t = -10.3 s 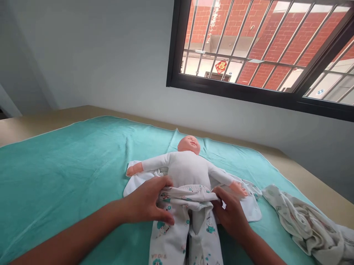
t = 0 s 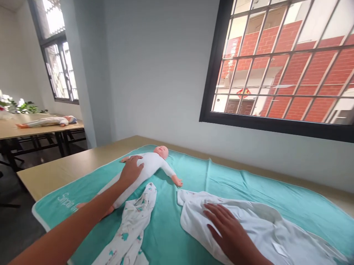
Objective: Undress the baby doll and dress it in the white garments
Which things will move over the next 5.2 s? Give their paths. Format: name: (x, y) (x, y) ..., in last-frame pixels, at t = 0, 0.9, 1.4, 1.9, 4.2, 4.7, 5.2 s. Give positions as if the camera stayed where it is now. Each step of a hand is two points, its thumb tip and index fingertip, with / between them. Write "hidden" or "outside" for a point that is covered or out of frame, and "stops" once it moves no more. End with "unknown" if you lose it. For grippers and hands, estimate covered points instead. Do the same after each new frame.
white baby shirt: (252, 228) (232, 230) (242, 234) (247, 236) outside hidden hidden
right hand: (211, 225)/(203, 214) (289, 260)/outside (313, 249)/(315, 238) (324, 260)/(313, 264) unknown

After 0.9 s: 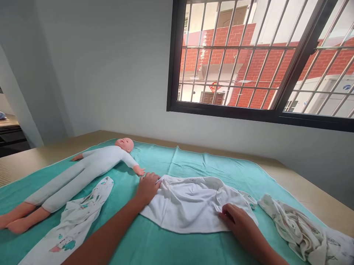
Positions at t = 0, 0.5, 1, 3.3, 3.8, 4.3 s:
white baby shirt: (194, 204) (200, 204) (201, 205) hidden hidden hidden
white shirt with gray print: (293, 227) (293, 227) (293, 227) (293, 227) (293, 227) (326, 250)
left hand: (161, 180)/(160, 179) (166, 183)/(168, 182) (184, 197)/(187, 199) unknown
right hand: (221, 213)/(225, 219) (239, 202)/(242, 194) (234, 206)/(230, 211) unknown

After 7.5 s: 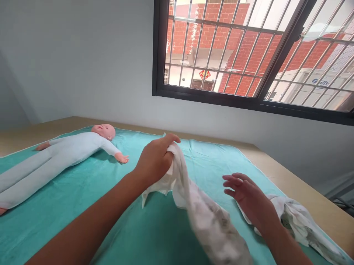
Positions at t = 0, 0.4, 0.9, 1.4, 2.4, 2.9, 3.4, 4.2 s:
white shirt with gray print: (191, 199) (187, 198) (203, 200) (176, 187) (173, 182) (177, 178) (174, 177) (175, 180)
left hand: (167, 150)/(179, 143) (173, 156)/(184, 148) (154, 190)/(167, 176) (154, 141)/(149, 141) (163, 163)/(167, 158) (178, 179)/(181, 176) (178, 198)/(181, 199) (180, 208)/(180, 212)
right hand: (246, 180)/(234, 178) (184, 229)/(186, 225) unknown

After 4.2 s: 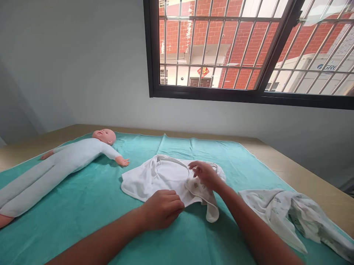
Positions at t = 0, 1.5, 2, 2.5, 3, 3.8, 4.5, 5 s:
left hand: (181, 209)/(181, 213) (180, 174)/(184, 172) (182, 166)/(183, 160) (183, 166)/(184, 161) (186, 168)/(185, 161) (186, 168)/(186, 159) (191, 168)/(193, 158) (188, 166)/(194, 159)
right hand: (198, 169)/(191, 166) (199, 164)/(193, 163) (198, 162)/(194, 159) (197, 169)/(193, 168) (197, 203)/(181, 196) (194, 202)/(195, 196) (216, 179)/(216, 184) (201, 205)/(199, 196)

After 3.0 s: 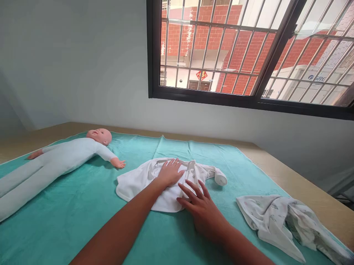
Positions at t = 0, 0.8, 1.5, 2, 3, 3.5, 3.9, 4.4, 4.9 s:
white shirt with gray print: (169, 185) (171, 187) (174, 188) (171, 187) (172, 187) (175, 189) (173, 187) (177, 187) (175, 185)
left hand: (184, 171)/(182, 164) (184, 171)/(183, 162) (189, 171)/(191, 162) (186, 169)/(192, 163) (200, 174)/(203, 165) (186, 171)/(189, 169) (175, 169)/(177, 164) (177, 169)/(177, 162) (176, 169)/(176, 161)
right hand: (195, 208)/(179, 201) (192, 208)/(192, 201) (214, 184)/(214, 189) (199, 211)/(197, 201) (209, 193)/(213, 199) (215, 186)/(218, 192) (185, 175)/(185, 167) (196, 166)/(199, 168) (198, 160)/(199, 160)

